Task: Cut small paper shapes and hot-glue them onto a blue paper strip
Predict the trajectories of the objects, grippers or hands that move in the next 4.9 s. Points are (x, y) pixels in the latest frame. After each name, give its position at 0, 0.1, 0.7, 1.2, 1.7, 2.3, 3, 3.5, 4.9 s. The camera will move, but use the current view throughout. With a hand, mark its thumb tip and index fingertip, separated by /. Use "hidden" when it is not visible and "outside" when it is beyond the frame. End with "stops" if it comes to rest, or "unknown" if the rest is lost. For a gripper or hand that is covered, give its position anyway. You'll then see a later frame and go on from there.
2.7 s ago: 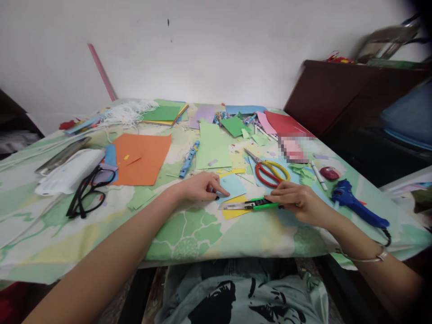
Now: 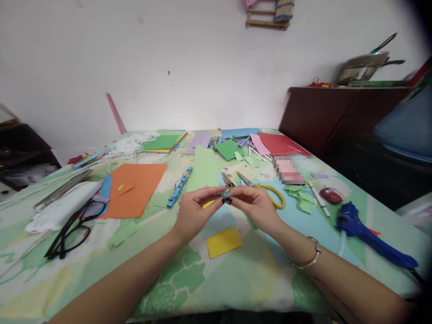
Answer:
right hand: (228, 200)/(226, 198) (228, 201)/(226, 197) (231, 198)/(227, 198) (230, 197)/(226, 197) (230, 198)/(229, 199) (229, 200)/(230, 200) (227, 202)/(231, 201) (227, 202)/(233, 200) (231, 209)/(234, 193)

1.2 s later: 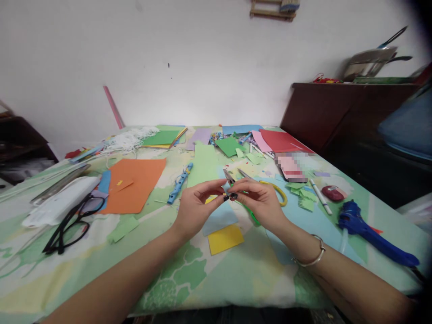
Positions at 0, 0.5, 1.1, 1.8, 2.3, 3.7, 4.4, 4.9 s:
light blue paper strip: (227, 188) (227, 189) (227, 182) (227, 181) (227, 181) (227, 185) (222, 187) (202, 211)
left hand: (228, 196)/(227, 182) (230, 198)/(227, 181) (227, 199)/(231, 186) (227, 200)/(231, 186) (227, 200)/(231, 186) (225, 203)/(232, 189) (223, 191)/(225, 183) (217, 182)/(213, 177)
right hand: (233, 194)/(229, 193) (233, 194)/(232, 195) (231, 197)/(233, 197) (230, 198)/(234, 197) (230, 199)/(236, 196) (233, 205)/(236, 189) (261, 199)/(265, 187) (253, 182)/(256, 174)

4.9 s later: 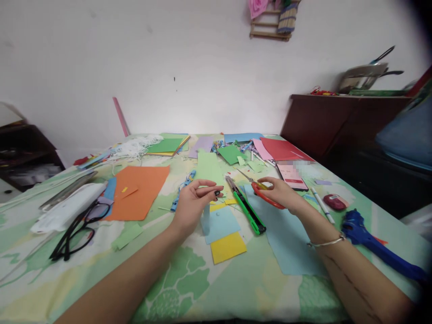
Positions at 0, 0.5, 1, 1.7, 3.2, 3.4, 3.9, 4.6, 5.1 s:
red and yellow scissors: (259, 188) (249, 192) (247, 195) (245, 197) (258, 204) (254, 211) (251, 213) stops
light blue paper strip: (205, 219) (206, 228) (212, 233) (216, 238) (209, 173) (217, 168) (220, 174) stops
left hand: (220, 191)/(216, 185) (216, 223)/(210, 216) (208, 236)/(214, 237) (217, 227)/(219, 228) (207, 179)/(205, 181) (210, 182)/(209, 183) (212, 187)/(213, 189) stops
right hand: (255, 190)/(257, 182) (244, 199)/(244, 186) (244, 201)/(242, 187) (240, 205)/(239, 190) (251, 207)/(247, 207) (243, 223)/(242, 215) (239, 226)/(241, 217) stops

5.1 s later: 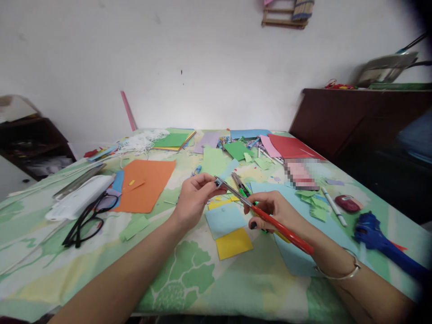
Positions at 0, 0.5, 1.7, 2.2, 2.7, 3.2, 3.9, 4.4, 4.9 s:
red and yellow scissors: (260, 212) (258, 208) (256, 207) (253, 208) (249, 207) stops
light blue paper strip: (229, 169) (227, 213) stops
tiny light blue paper piece: hidden (217, 183) (225, 186) (226, 186) (223, 184) (223, 185) (220, 184) (217, 185) (216, 185)
left hand: (219, 183)/(219, 185) (217, 186)/(211, 193) (227, 185)/(218, 182) (227, 188)/(220, 182) (225, 187)/(216, 176) (226, 186)/(216, 177) (221, 188)/(217, 175) (219, 190)/(216, 175) (217, 190)/(216, 175)
right hand: (246, 225)/(248, 216) (245, 219)/(247, 213) (242, 215)/(247, 203) (239, 217)/(244, 202) (240, 213)/(247, 198) (241, 211)/(247, 198) (240, 212)/(247, 200) stops

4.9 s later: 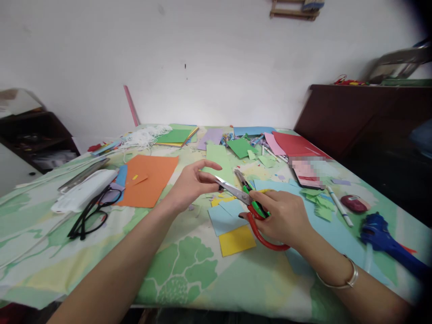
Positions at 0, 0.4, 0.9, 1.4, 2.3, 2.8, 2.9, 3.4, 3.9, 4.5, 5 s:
left hand: (222, 186)/(221, 171) (226, 182)/(225, 178) (226, 178)/(225, 177) (228, 179)/(222, 175) (228, 181)/(225, 176) stops

